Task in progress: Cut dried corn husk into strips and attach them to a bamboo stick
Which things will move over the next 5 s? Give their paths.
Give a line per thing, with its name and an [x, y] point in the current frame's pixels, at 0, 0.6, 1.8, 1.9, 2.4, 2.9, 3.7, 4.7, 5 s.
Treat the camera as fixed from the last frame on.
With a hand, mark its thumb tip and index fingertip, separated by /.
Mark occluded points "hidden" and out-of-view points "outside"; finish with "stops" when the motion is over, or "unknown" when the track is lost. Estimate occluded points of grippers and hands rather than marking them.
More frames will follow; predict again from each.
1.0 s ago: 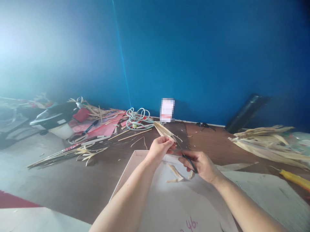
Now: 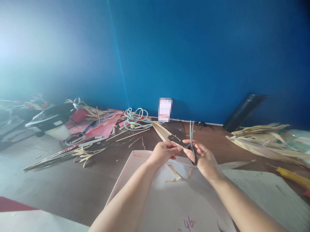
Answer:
black-handled scissors: [191, 144] [191, 146] [196, 141] [195, 141] [196, 141] [194, 142] [194, 143] [196, 143] [199, 140]
small corn husk strip: [180, 147] [180, 148] [180, 173] [179, 173] [183, 176] stops
small corn husk strip: hidden hidden hidden hidden [173, 161] [179, 154] [184, 152] [185, 150] [186, 150]
left hand: [183, 148]/[182, 150] [181, 145]/[179, 149] [168, 169]/[174, 171] [168, 169]/[173, 172] [171, 162]/[175, 162] [178, 156]/[178, 156] [184, 157]/[185, 156] stops
right hand: [185, 149]/[184, 142] [183, 152]/[184, 144] [188, 144]/[187, 139] [188, 144]/[187, 140] [188, 144]/[188, 140] [188, 145]/[187, 140] [187, 149]/[186, 142] [188, 148]/[188, 141] [190, 145]/[191, 139]

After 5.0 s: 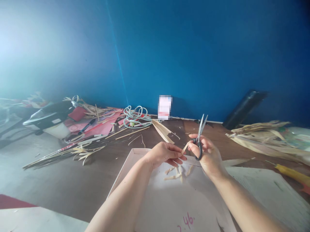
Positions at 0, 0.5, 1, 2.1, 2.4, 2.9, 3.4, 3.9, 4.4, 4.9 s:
black-handled scissors: [199, 138] [200, 138] [195, 141] [195, 141] [194, 141] [194, 141] [195, 139] [184, 148] [181, 150] [181, 150]
small corn husk strip: [186, 148] [186, 147] [184, 148] [183, 151] [183, 152] [182, 152] [181, 144] [174, 138] stops
left hand: [185, 154]/[185, 154] [183, 150]/[184, 149] [184, 152]/[183, 154] [182, 153]/[183, 155] [184, 150]/[183, 152] [183, 150]/[181, 152] [183, 144]/[181, 146] [175, 137]/[174, 139] [174, 136]/[172, 139] [175, 137]/[172, 141]
right hand: [190, 142]/[190, 136] [190, 142]/[191, 136] [186, 146]/[187, 138] [186, 146]/[187, 138] [186, 147]/[187, 139] [185, 147]/[186, 139] [186, 145]/[187, 138] [180, 152]/[177, 146] [178, 156]/[173, 147] [177, 156]/[172, 147]

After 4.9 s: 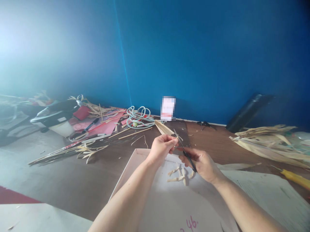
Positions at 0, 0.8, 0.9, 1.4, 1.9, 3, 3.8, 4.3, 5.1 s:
black-handled scissors: [185, 152] [186, 151] [186, 150] [194, 144] [193, 144] [195, 144] [188, 148] [186, 152] [186, 152]
small corn husk strip: [176, 140] [177, 140] [177, 140] [181, 139] [181, 141] [183, 150] [176, 141] stops
left hand: [179, 139]/[175, 142] [180, 138]/[177, 142] [180, 139]/[178, 141] [182, 143]/[182, 140] [183, 142]/[183, 139] [184, 154]/[184, 151] [179, 139]/[178, 141] stops
right hand: [181, 158]/[175, 148] [182, 157]/[177, 149] [182, 156]/[178, 148] [187, 150]/[185, 140] [185, 153]/[184, 141] [188, 150]/[187, 141] [183, 155]/[180, 147] [182, 157]/[178, 150] [182, 157]/[179, 150]

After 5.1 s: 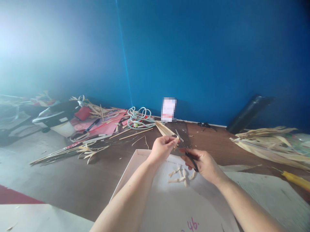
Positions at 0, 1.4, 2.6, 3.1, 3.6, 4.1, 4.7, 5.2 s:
black-handled scissors: [187, 153] [191, 147] [198, 144] [193, 145] [186, 153] stops
small corn husk strip: [177, 142] [178, 140] [185, 150] [179, 143] [176, 143] stops
left hand: [179, 139]/[178, 142] [179, 141]/[177, 141] [183, 153]/[184, 149] [180, 144]/[179, 146] [179, 140]/[177, 142] stops
right hand: [183, 158]/[179, 151] [185, 151]/[183, 144] [189, 148]/[189, 141] [187, 150]/[184, 143] [181, 158]/[177, 151] stops

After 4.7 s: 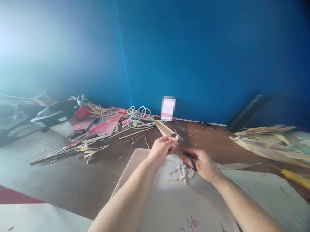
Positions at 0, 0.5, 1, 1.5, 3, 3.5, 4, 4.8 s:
black-handled scissors: [185, 151] [185, 151] [185, 152] [192, 145] [206, 140] [207, 139] [205, 140] [202, 140]
small corn husk strip: [176, 142] [176, 142] [176, 141] [179, 144] [187, 149] [183, 166] [181, 171] hidden
left hand: [179, 139]/[176, 142] [179, 139]/[176, 142] [179, 139]/[177, 142] [181, 141]/[180, 144] [182, 153]/[184, 151] [182, 165]/[185, 164] [176, 159]/[177, 163] [174, 164]/[177, 165]
right hand: [181, 156]/[176, 151] [181, 156]/[176, 151] [182, 157]/[177, 151] [185, 149]/[183, 141] [196, 142]/[195, 136] [198, 140]/[198, 135] [197, 142]/[196, 136] [194, 143]/[193, 137]

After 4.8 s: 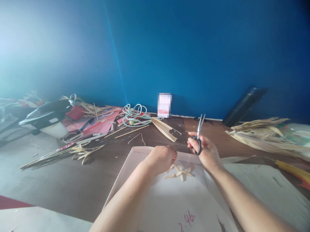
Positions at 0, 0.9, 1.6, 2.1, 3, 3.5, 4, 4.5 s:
black-handled scissors: [198, 136] [197, 137] [196, 137] [198, 137] [193, 139] [187, 142] [181, 151] [180, 151]
small corn husk strip: hidden [173, 165] [184, 144] [185, 145] [182, 144] [172, 136] [168, 132] [167, 132]
left hand: [171, 161]/[174, 161] [171, 158]/[173, 160] [178, 153]/[178, 153] [178, 149]/[181, 148] [184, 147]/[181, 149] [176, 137]/[173, 139] [168, 130]/[168, 133] [169, 130]/[167, 132]
right hand: [190, 139]/[189, 133] [189, 140]/[188, 134] [187, 142]/[187, 134] [189, 141]/[188, 134] [185, 145]/[184, 136] [181, 149]/[179, 139] [177, 155]/[171, 149] [177, 155]/[171, 149]

